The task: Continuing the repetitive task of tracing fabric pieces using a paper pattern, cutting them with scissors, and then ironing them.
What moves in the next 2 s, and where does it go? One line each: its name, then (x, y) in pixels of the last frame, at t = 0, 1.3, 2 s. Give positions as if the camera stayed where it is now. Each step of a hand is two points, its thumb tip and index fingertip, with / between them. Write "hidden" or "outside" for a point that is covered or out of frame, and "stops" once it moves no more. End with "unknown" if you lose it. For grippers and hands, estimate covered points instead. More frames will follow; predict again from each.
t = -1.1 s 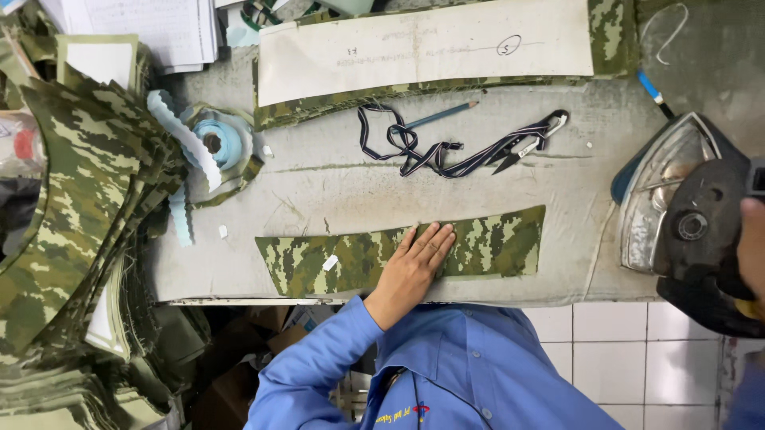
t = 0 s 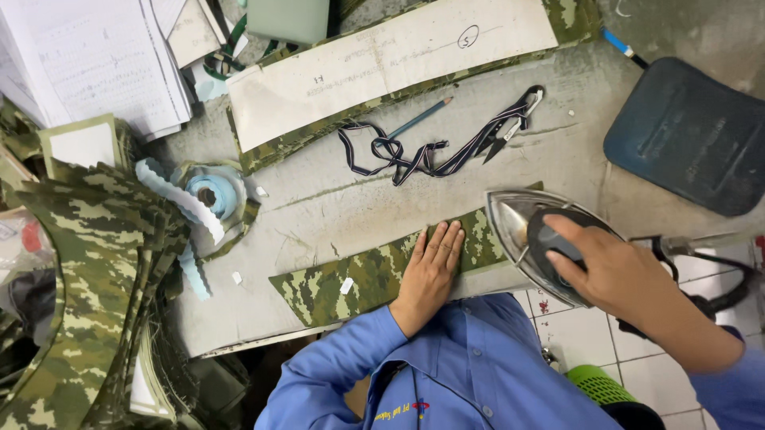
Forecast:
steam iron: (559, 245) (485, 235) (387, 263)
left hand: (449, 269)/(465, 238) (360, 291)/(364, 284) (311, 316)/(321, 308)
right hand: (556, 267)/(552, 227) (499, 263)/(472, 239) (407, 297)/(375, 280)

